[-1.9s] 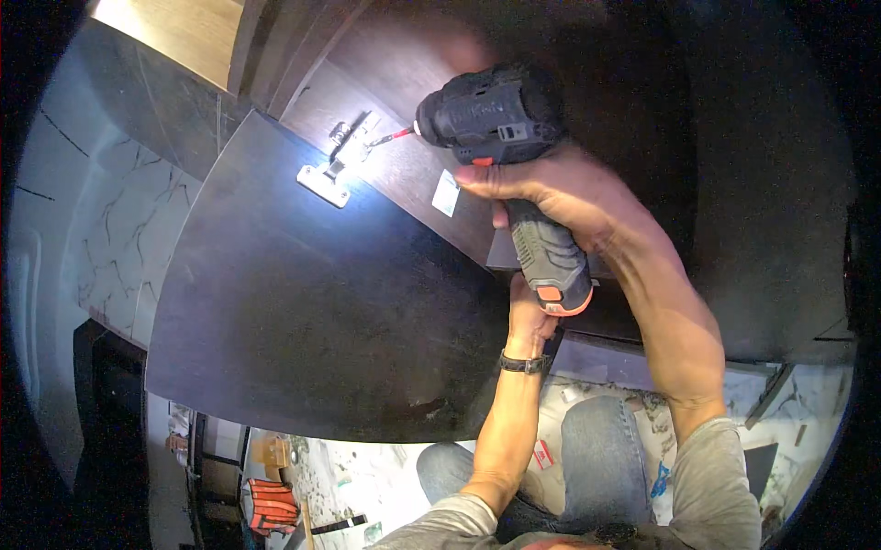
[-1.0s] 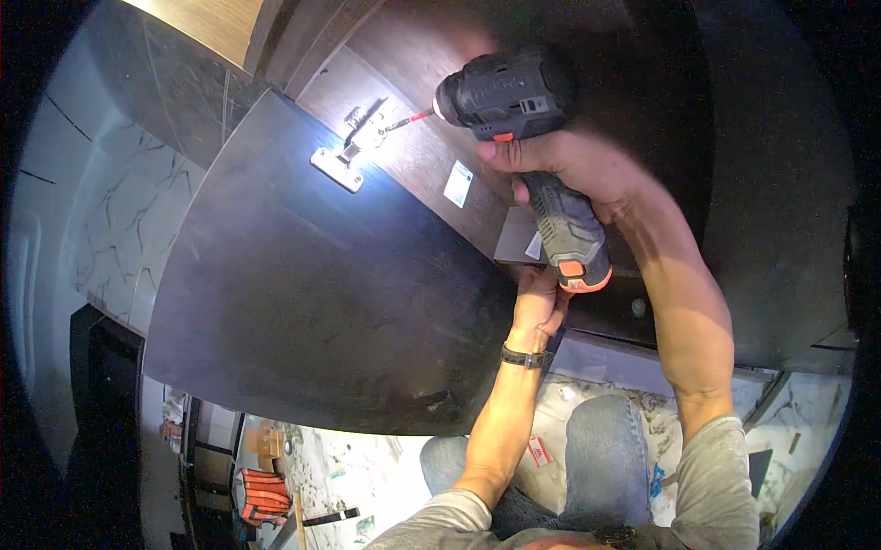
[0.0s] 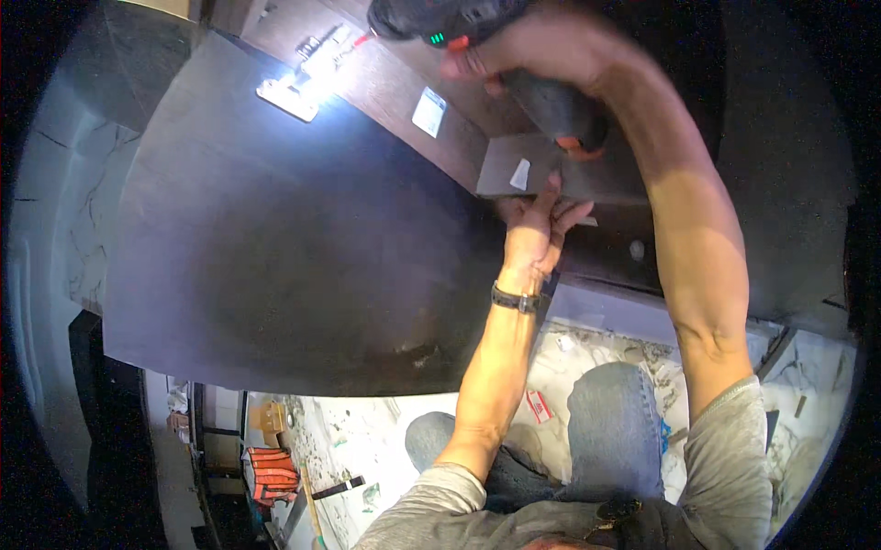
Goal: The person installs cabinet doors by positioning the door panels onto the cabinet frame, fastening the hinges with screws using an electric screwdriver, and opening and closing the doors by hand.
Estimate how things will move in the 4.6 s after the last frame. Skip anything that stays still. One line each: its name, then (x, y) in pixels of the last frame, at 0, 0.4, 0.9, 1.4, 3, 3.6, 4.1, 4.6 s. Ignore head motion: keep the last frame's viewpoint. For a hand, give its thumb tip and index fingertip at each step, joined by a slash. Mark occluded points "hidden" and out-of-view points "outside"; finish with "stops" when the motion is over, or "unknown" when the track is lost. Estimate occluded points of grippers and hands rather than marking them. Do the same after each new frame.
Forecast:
black and orange cordless screwdriver: (496, 30) (655, 277) (683, 393) (699, 402) (676, 388) (678, 386) (688, 388) (640, 361)
left hand: (553, 177)/(546, 168) (562, 287)/(562, 274) (543, 382)/(541, 381) (585, 299)/(583, 290) unknown
right hand: (464, 82)/(464, 78) (522, 267)/(527, 253) (668, 405)/(668, 399) (684, 400)/(679, 401) (664, 387)/(659, 388) (665, 387)/(660, 387) (671, 395)/(665, 390) (624, 368)/(626, 352)

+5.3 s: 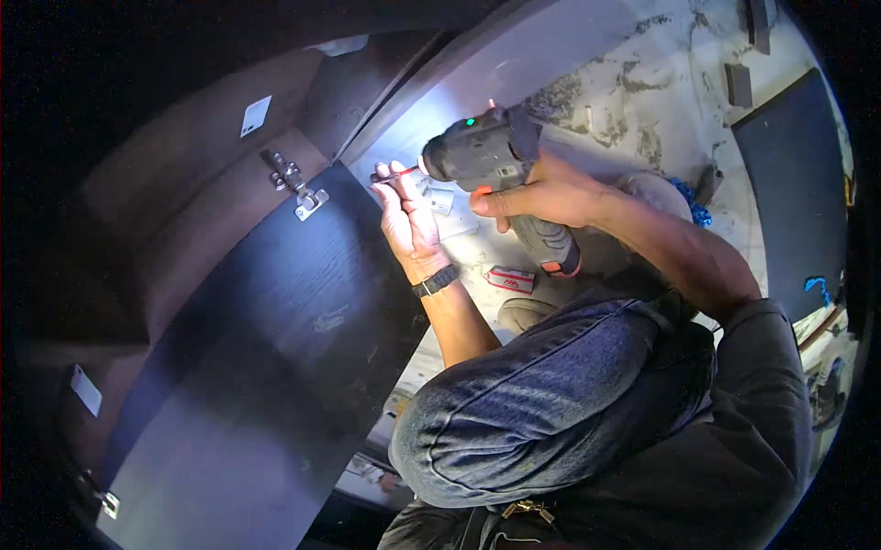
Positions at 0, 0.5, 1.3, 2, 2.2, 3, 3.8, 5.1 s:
black and orange cordless screwdriver: (502, 168) (374, 145) (371, 142) (368, 148) (379, 153) (571, 113) (726, 128) (726, 128)
long dark wooden strip: (482, 34) (482, 34) (482, 34) (482, 34) (482, 34) (482, 34) outside (656, 3)
left hand: (367, 187)/(373, 174) (406, 172)/(415, 160) (438, 173)/(426, 157) (417, 166)/(404, 154) (415, 175)/(400, 163) (456, 158)/(438, 152) (442, 103)/(393, 103) (544, 208)/(543, 198)
right hand: (479, 214)/(476, 192) (344, 154)/(352, 144) (325, 151)/(338, 150) (334, 160)/(338, 162) (342, 160)/(357, 160) (578, 159)/(571, 129) unknown

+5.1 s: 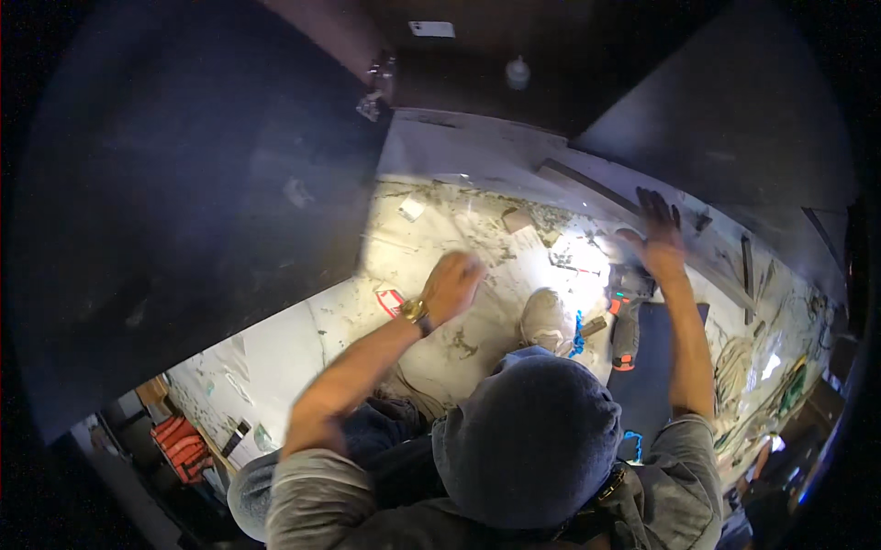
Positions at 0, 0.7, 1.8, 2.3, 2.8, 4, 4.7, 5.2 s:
black cabinet door with white label: (179, 206) (161, 187) outside outside hidden hidden hidden hidden
long dark wooden strip: (647, 223) (721, 267) stops
left hand: (473, 280)/(480, 272) (358, 304)/(360, 288) (340, 210)/(344, 201) (365, 232)/(371, 220) (377, 213)/(382, 198) (382, 214)/(378, 201) (383, 198)/(376, 181) (386, 203)/(403, 169)
right hand: (635, 222)/(643, 191) (657, 317)/(675, 314) (626, 350)/(644, 345) (618, 355)/(636, 351) stops

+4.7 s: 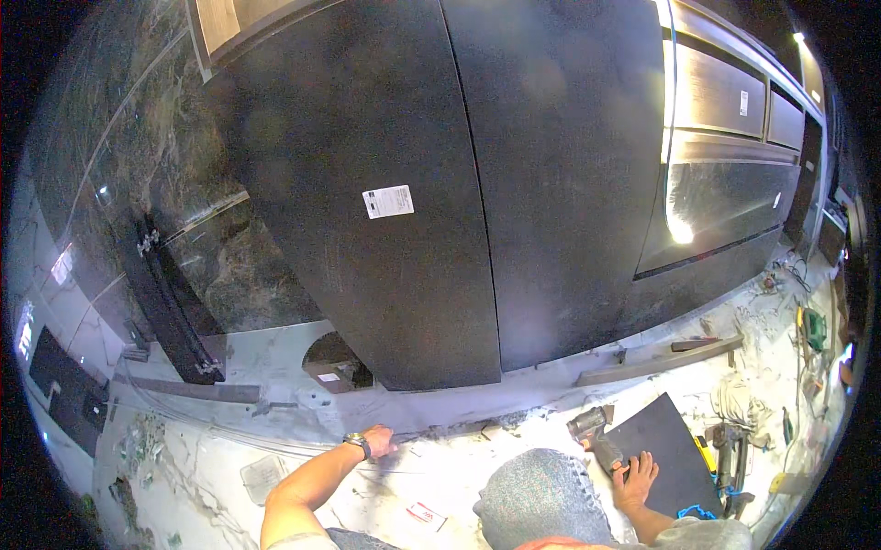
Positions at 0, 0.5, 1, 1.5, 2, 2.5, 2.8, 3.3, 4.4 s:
left hand: (395, 449)/(387, 440) (399, 449)/(406, 426) (422, 413)/(433, 373) (429, 412)/(444, 374) (422, 411)/(433, 372) (429, 404)/(434, 365) (466, 292)/(482, 256) (461, 190)/(457, 132) (323, 82)/(299, 51)

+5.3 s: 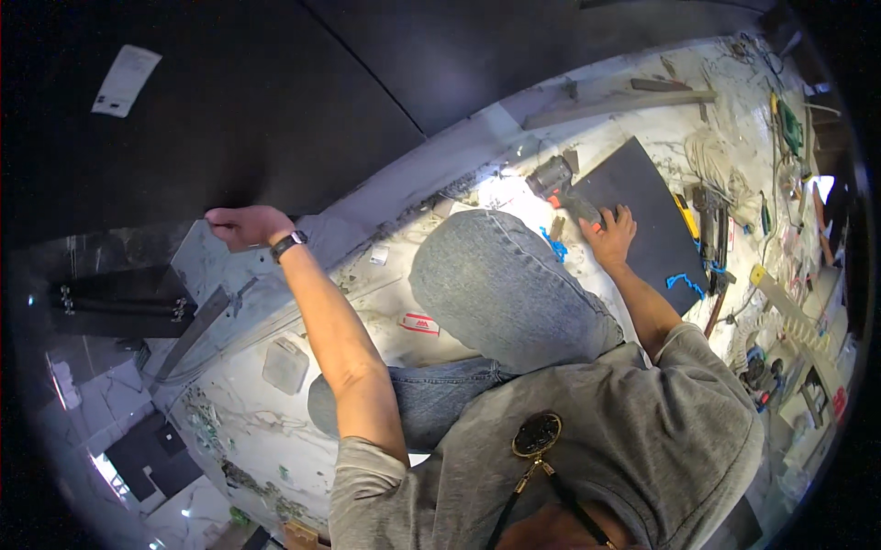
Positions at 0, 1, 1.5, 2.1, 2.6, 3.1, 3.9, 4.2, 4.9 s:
left hand: (209, 216)/(217, 215) (253, 208)/(260, 209) (225, 221)/(227, 220) (189, 232)/(193, 226) (177, 236)/(187, 229) (219, 238)/(211, 227) (320, 201)/(325, 197) (289, 190)/(283, 193) unknown
right hand: (582, 224)/(603, 208) (575, 222)/(595, 211) (627, 214)/(644, 206) (648, 249)/(667, 239) (646, 247)/(665, 237) (652, 243)/(671, 233) (653, 189)/(656, 190) (654, 186)/(666, 186) (581, 232)/(593, 227)

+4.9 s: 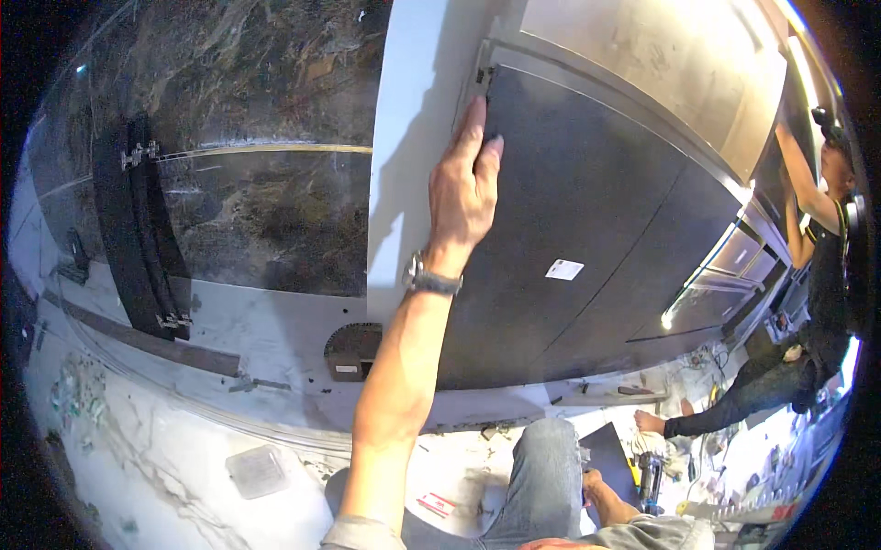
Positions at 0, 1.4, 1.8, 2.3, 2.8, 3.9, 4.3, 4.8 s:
black and orange cordless screwdriver: hidden (575, 452) (573, 454) (577, 464) (571, 456) (589, 498) (588, 509) (582, 502)
left hand: (497, 141)/(473, 106) (449, 95)/(417, 71) (388, 89)/(368, 59) (327, 93)/(319, 93) (405, 96)/(388, 75) (516, 144)/(496, 115) (520, 136)/(499, 89) (514, 138)/(496, 96)
right hand: (570, 476)/(575, 476) (575, 460)/(572, 457) (573, 459)/(568, 459) (575, 467)/(571, 471) (576, 465)/(566, 468) (586, 489)/(580, 492) (586, 495)/(583, 497) (580, 491)/(577, 491)

